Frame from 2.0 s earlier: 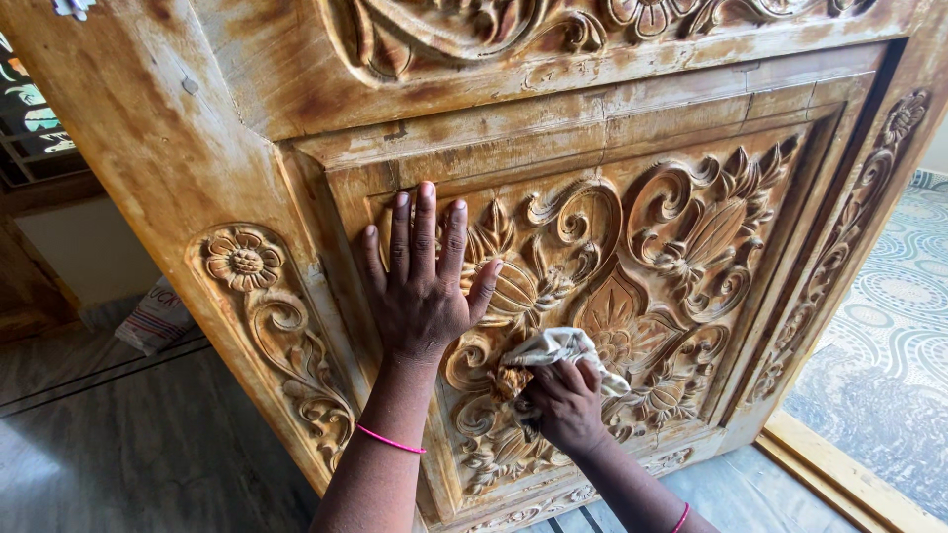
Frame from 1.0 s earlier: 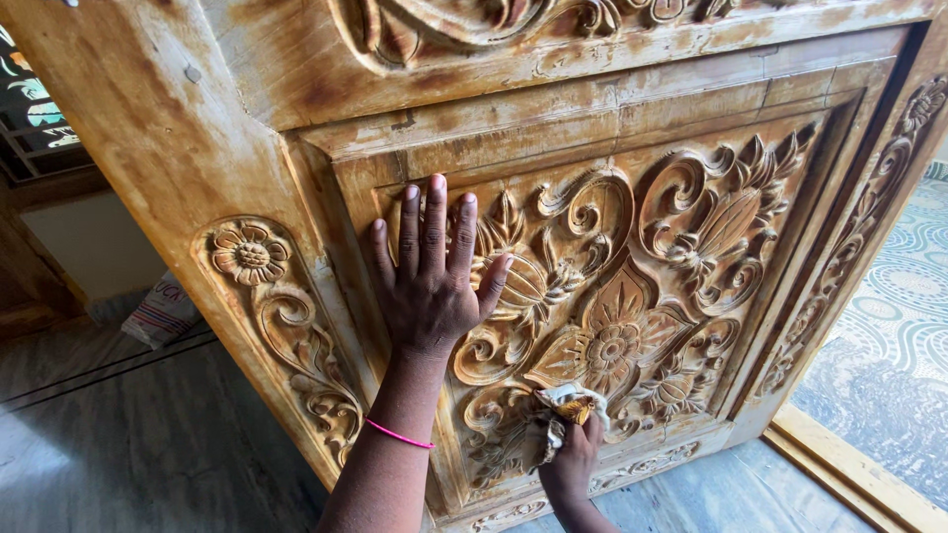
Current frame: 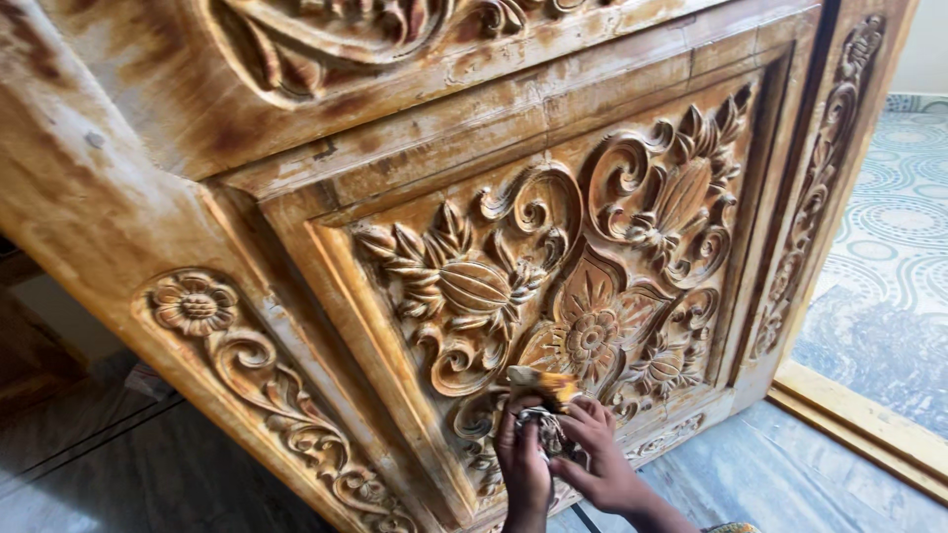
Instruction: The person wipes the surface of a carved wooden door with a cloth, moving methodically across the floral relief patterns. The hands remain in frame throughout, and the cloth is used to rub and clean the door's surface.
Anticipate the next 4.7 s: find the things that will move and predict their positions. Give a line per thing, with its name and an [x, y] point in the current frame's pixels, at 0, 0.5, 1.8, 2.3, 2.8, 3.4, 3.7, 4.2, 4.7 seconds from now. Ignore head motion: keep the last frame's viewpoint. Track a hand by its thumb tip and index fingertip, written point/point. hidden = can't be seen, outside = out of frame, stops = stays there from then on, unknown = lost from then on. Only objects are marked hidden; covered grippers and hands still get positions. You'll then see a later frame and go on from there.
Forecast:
stained white cloth: [542, 406] [614, 410] [582, 315] [589, 347] [541, 359] [622, 363] [604, 384] [610, 388] [585, 300]
left hand: [535, 420]/[534, 400] [595, 455]/[576, 414] [472, 421]/[445, 405] [514, 413]/[467, 395] stops
right hand: [557, 468]/[557, 433] [610, 416]/[608, 402] [579, 341]/[565, 319] [587, 375]/[578, 358] [525, 388]/[537, 354] [619, 381]/[615, 364] [604, 401]/[598, 382] [608, 410]/[596, 399] [586, 328]/[573, 303]

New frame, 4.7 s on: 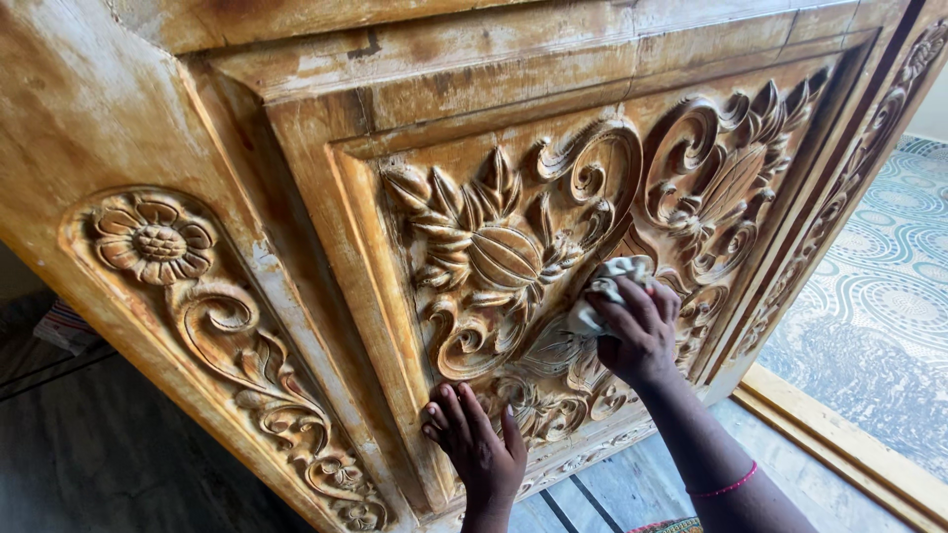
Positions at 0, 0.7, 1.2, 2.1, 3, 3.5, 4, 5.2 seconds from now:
stained white cloth: [609, 292] [633, 301] [622, 345] [614, 329] [623, 345] [584, 360] [569, 337] [536, 363]
right hand: [604, 322]/[598, 294] [626, 309]/[641, 287] [619, 355]/[625, 331] [586, 355]/[601, 324] [616, 355]/[614, 340] [571, 385]/[558, 372] [550, 355]/[551, 334] [532, 384]/[531, 355]

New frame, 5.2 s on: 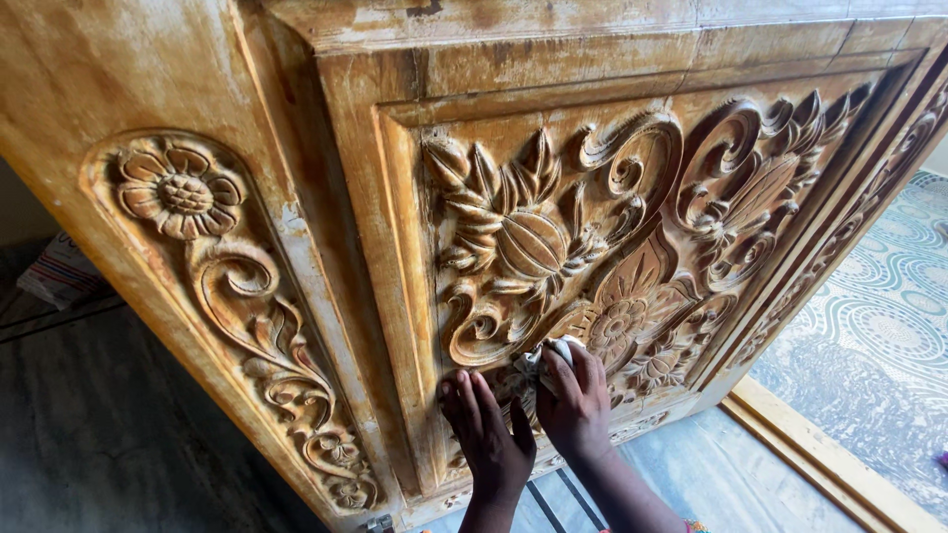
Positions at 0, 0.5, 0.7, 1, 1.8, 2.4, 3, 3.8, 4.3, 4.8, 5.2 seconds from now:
stained white cloth: [550, 358] [592, 381] [598, 401] [638, 369] [639, 348] [660, 298] [593, 330] [546, 343] [550, 381] [623, 419] [655, 347]
right hand: [542, 379]/[546, 349] [589, 396]/[592, 368] [594, 416]/[597, 388] [633, 360]/[664, 343] [634, 365]/[638, 347] [653, 306]/[665, 298] [575, 344]/[581, 326] [540, 377]/[546, 338] [550, 406]/[539, 379] [633, 444]/[626, 412] [642, 366]/[666, 339]

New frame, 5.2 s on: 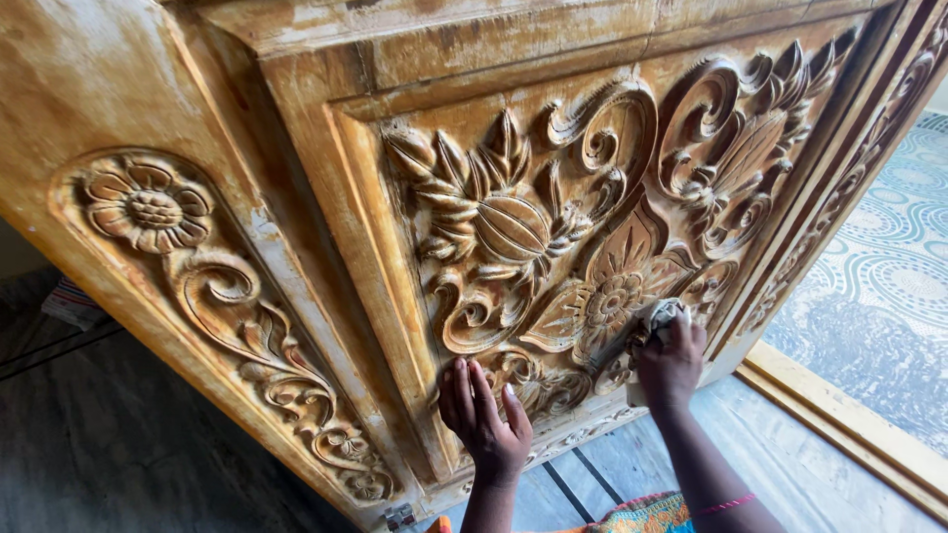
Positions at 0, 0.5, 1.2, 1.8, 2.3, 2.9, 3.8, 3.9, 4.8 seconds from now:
stained white cloth: [659, 320] [593, 407] [661, 322] [719, 269] [615, 366] [562, 366] [571, 321] [575, 306] [715, 145]
left hand: [504, 387]/[470, 362] [508, 386]/[472, 361] [509, 388]/[473, 362] [511, 383]/[470, 361] [507, 385]/[472, 360] [489, 387]/[473, 358] [465, 404]/[468, 382] [467, 406]/[471, 384] [478, 398]/[482, 377]
right hand: [647, 340]/[669, 311] [604, 413]/[604, 385] [650, 334]/[670, 317] [715, 276]/[721, 270] [603, 382]/[608, 369] [554, 387]/[560, 360] [535, 368]/[509, 342] [544, 349]/[518, 326] [701, 131]/[675, 124]

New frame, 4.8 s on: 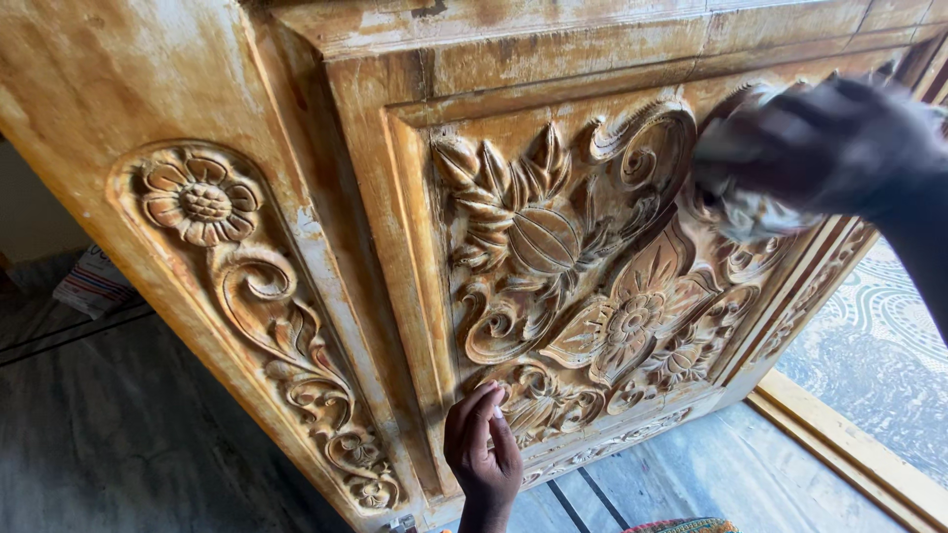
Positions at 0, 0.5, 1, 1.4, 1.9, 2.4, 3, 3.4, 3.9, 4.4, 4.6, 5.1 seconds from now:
stained white cloth: [745, 170] [704, 117] [704, 268] [720, 299] [635, 384] [637, 355] [677, 234] [633, 276] [598, 327] stops
left hand: [491, 407]/[497, 386] [500, 409]/[506, 386] [511, 410]/[517, 389] [517, 411]/[521, 390] [610, 446]/[587, 401] [632, 376]/[619, 339] [671, 238]/[680, 220] [586, 301]/[626, 261] [564, 363]/[593, 313] stops
right hand: [731, 156]/[707, 147] [675, 144]/[708, 88] [693, 281]/[706, 255] [715, 316]/[727, 291] [641, 369]/[643, 351] [698, 418]/[684, 401] [675, 431]/[672, 422] [681, 432]/[677, 427] [673, 441]/[669, 436] [666, 447]/[660, 442] stops

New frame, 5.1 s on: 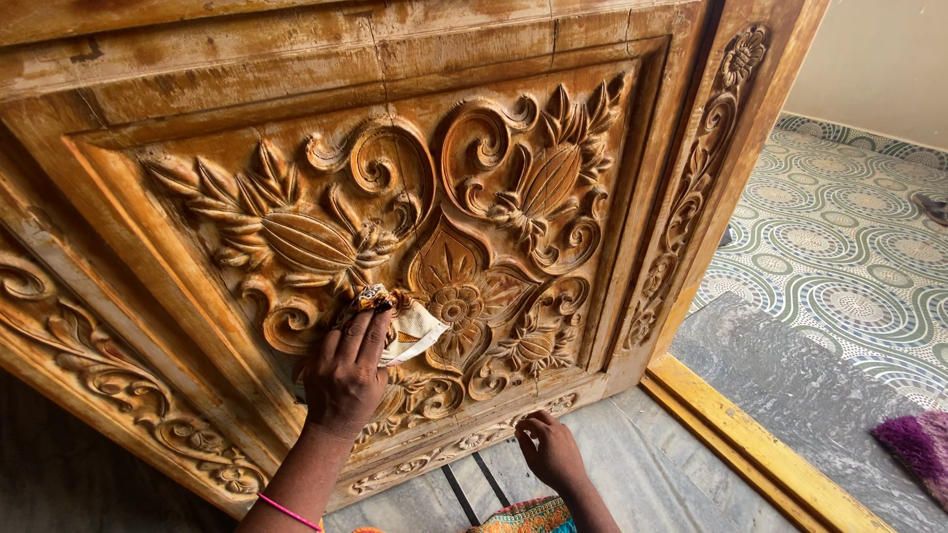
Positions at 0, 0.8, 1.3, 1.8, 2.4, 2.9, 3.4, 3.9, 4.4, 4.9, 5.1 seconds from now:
stained white cloth: [397, 321] [384, 392] [457, 256] [453, 268] [417, 311] [396, 353] [354, 352] [353, 353] [297, 365] [317, 358] [358, 368]
left hand: [369, 350]/[384, 308] [377, 420]/[374, 378] [439, 274]/[436, 232] [424, 263]/[430, 239] [389, 309]/[396, 281] [367, 365]/[363, 334] [346, 361]/[310, 327] [337, 356]/[336, 333] [283, 355]/[282, 339] [292, 382]/[280, 348] [353, 384]/[325, 349]
right hand: [520, 434]/[519, 430] [473, 348]/[517, 298] [473, 301]/[517, 263] stops

